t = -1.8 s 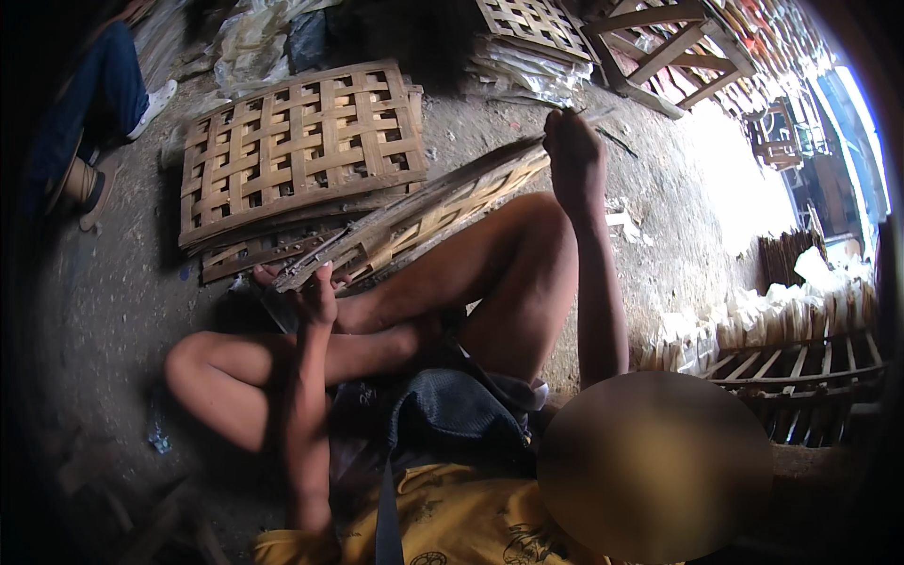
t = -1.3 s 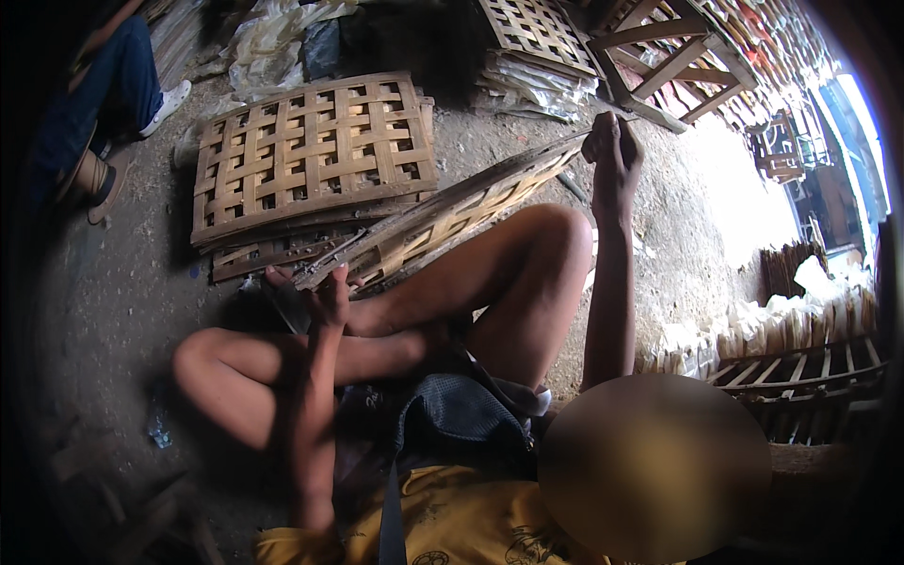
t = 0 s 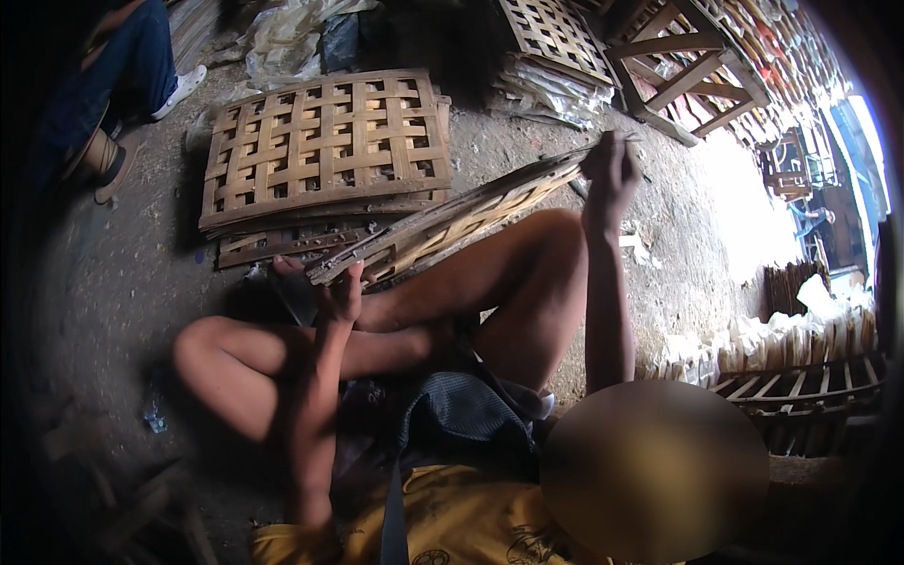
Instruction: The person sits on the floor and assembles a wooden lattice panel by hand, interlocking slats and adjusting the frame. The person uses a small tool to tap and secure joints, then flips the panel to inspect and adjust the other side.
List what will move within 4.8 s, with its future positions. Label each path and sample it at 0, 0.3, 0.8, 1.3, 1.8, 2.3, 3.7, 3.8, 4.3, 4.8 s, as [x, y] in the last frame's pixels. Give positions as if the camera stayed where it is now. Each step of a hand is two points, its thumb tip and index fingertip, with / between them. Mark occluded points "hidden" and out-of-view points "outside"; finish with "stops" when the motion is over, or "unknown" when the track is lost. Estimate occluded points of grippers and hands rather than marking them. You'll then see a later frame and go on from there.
left hand: [342, 265]/[302, 249] [352, 249]/[349, 235] [359, 260]/[313, 233] [352, 254]/[315, 229] [355, 257]/[302, 233] [353, 254]/[328, 233] [356, 263]/[302, 241] [354, 261]/[301, 240] [352, 259]/[306, 241] [350, 255]/[296, 239]
right hand: [618, 137]/[597, 151] [617, 138]/[599, 157] [591, 134]/[578, 157] [582, 141]/[574, 159] [601, 136]/[587, 159] [561, 152]/[562, 159] [584, 140]/[580, 159] [578, 142]/[579, 154] [607, 133]/[597, 145] [573, 191]/[569, 186]

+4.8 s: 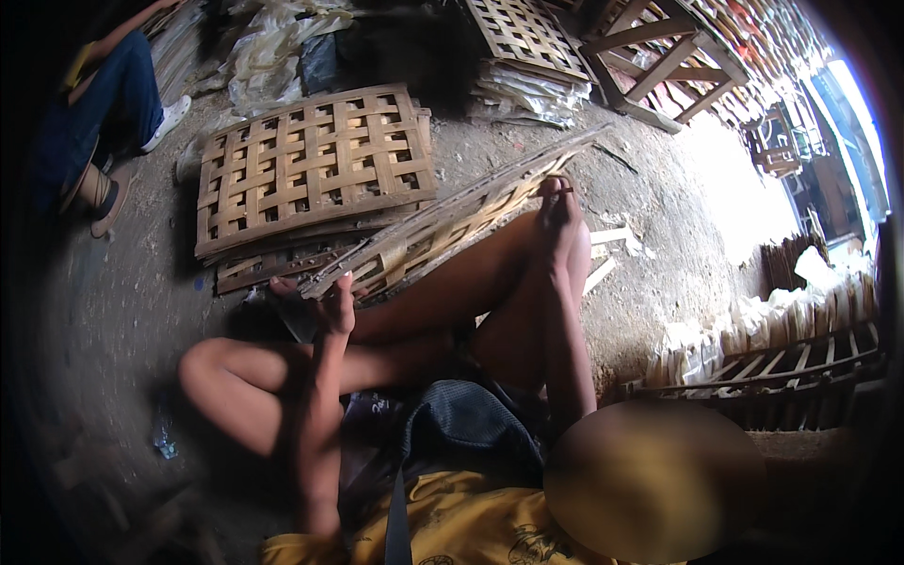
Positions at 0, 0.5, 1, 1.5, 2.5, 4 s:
small thin stick: hidden hidden hidden hidden [563, 154] [534, 141]
left hand: [338, 273]/[285, 262] [339, 270]/[319, 259] [342, 271]/[342, 260] [341, 273]/[282, 271] [351, 280]/[292, 272] [341, 268]/[324, 252]
right hand: [552, 189]/[548, 184] [536, 171]/[536, 171] [527, 185]/[537, 185] [515, 185]/[520, 192] [570, 150]/[558, 148] [531, 143]/[529, 145]

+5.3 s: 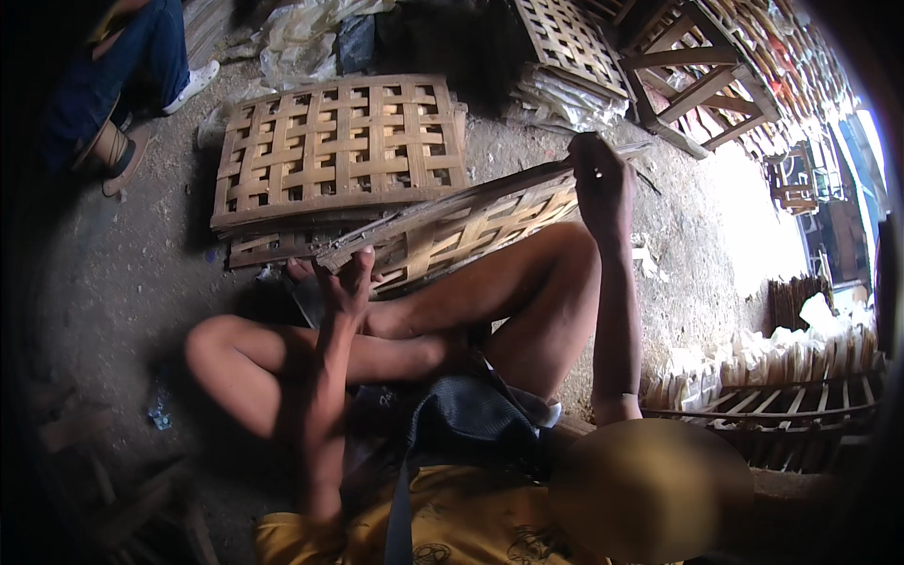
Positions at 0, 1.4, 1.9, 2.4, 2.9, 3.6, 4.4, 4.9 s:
small thin stick: hidden [589, 147] [580, 161] [577, 156] [555, 150] [586, 143] [569, 147] [601, 150]
left hand: [354, 247]/[335, 234] [318, 246]/[326, 246] [328, 255]/[319, 244] [333, 256]/[319, 240] [332, 249]/[324, 241] [342, 250]/[326, 231] [341, 246]/[343, 233] [342, 245]/[338, 231]
right hand: [582, 147]/[572, 146] [570, 164]/[589, 137] [563, 175]/[566, 169] [559, 178]/[558, 171] [554, 178]/[549, 165] [567, 165]/[564, 157] [563, 171]/[561, 164] [579, 169]/[580, 162]

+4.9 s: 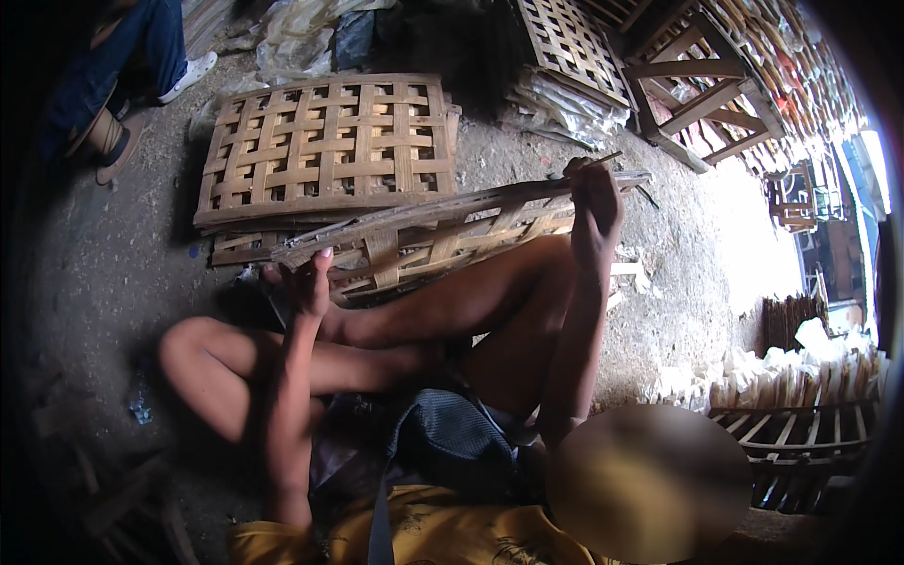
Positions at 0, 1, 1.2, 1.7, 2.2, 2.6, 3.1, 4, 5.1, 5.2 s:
woven bamboo lattice panel: [446, 233] [443, 230] [442, 232] [443, 235] [445, 232] [433, 238] [393, 261] [400, 257] [442, 246] [442, 246]
small thin stick: [596, 162] [588, 155] [569, 182] [584, 171] [601, 165] [535, 164] [329, 198] [366, 170] [554, 193] [554, 194]
left hand: [318, 251]/[317, 236] [323, 250]/[319, 242] [309, 243]/[321, 239] [323, 250]/[307, 236] [331, 247]/[316, 234] [341, 249]/[344, 263] [348, 243]/[354, 240] [352, 248]/[357, 248] [332, 249]/[323, 236] [333, 249]/[324, 236]
right hand: [571, 181]/[572, 174] [580, 166]/[579, 159] [558, 179]/[554, 171] [576, 176]/[574, 168] [595, 175]/[588, 168] [519, 183]/[514, 172] [331, 235]/[318, 225] [362, 211]/[346, 201] [538, 203]/[537, 193] [538, 202]/[537, 192]

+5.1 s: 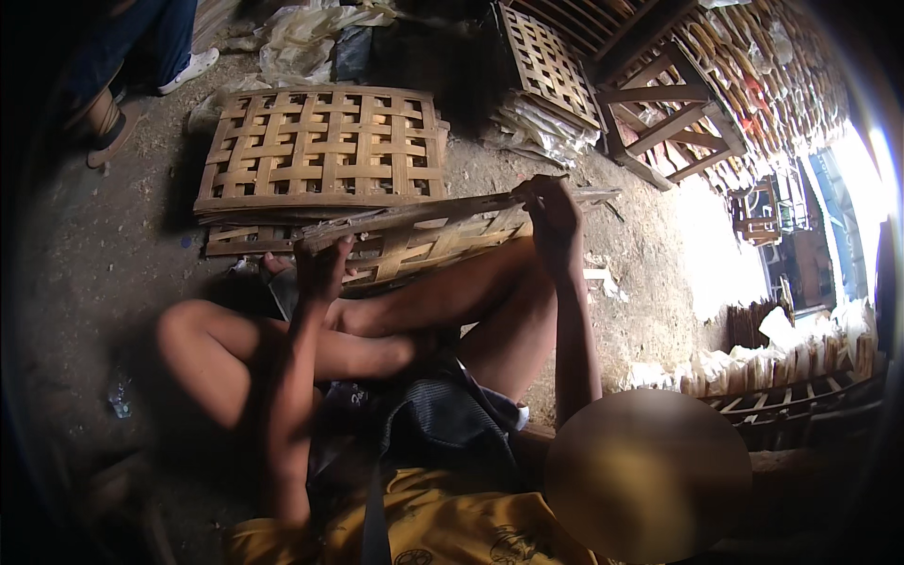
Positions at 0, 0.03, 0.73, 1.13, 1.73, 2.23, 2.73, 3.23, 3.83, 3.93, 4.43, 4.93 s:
small thin stick: [544, 189] [544, 190] [552, 177] [533, 184] [530, 178] [521, 185] [554, 172] [513, 194] [509, 189] [505, 185] [503, 183] [512, 163]
left hand: [339, 235]/[327, 225] [341, 234]/[329, 224] [345, 231]/[326, 220] [346, 231]/[326, 222] [343, 234]/[329, 227] [341, 233]/[336, 228] [343, 232]/[343, 232] [348, 231]/[337, 221] [340, 229]/[338, 226] [341, 227]/[340, 223] [344, 235]/[345, 235] [350, 235]/[349, 233]
right hand: [531, 197]/[530, 189] [531, 197]/[530, 188] [528, 188]/[525, 183] [525, 189]/[523, 182] [522, 191]/[519, 184] [524, 176]/[517, 164] [574, 158]/[563, 146] [528, 179]/[514, 168] [530, 176]/[516, 166] [523, 184]/[510, 175] [523, 172]/[508, 163] [512, 179]/[505, 178]

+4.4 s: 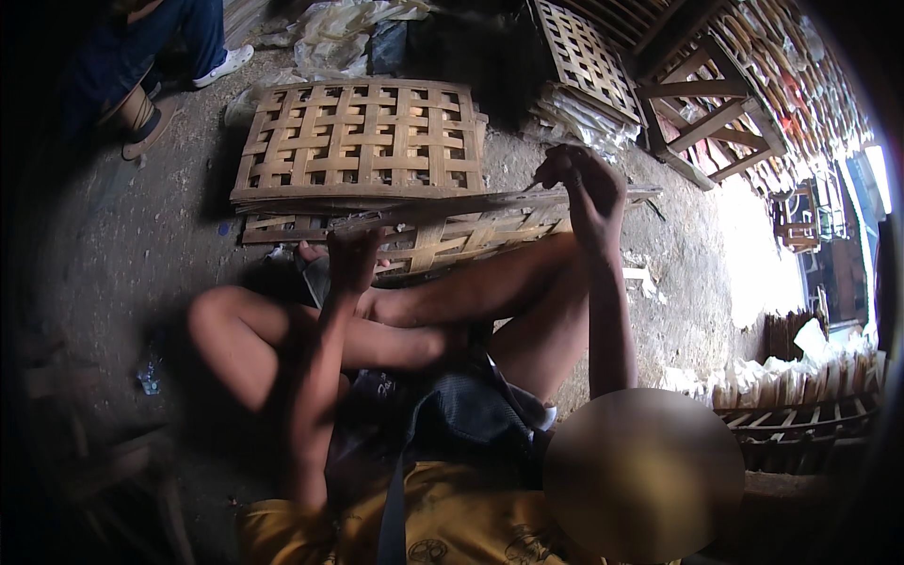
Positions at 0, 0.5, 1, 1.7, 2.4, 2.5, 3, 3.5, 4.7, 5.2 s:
small thin stick: [538, 181] [548, 160] [535, 166] [539, 161] [579, 161] [591, 165] hidden hidden hidden hidden
right hand: [559, 170]/[544, 160] [548, 176]/[541, 176] [532, 172]/[522, 161] [541, 168]/[533, 161] [581, 159]/[570, 155] [592, 161]/[580, 159] [535, 182]/[527, 178] [544, 173]/[539, 180] [574, 121]/[562, 173] [572, 125]/[564, 176]

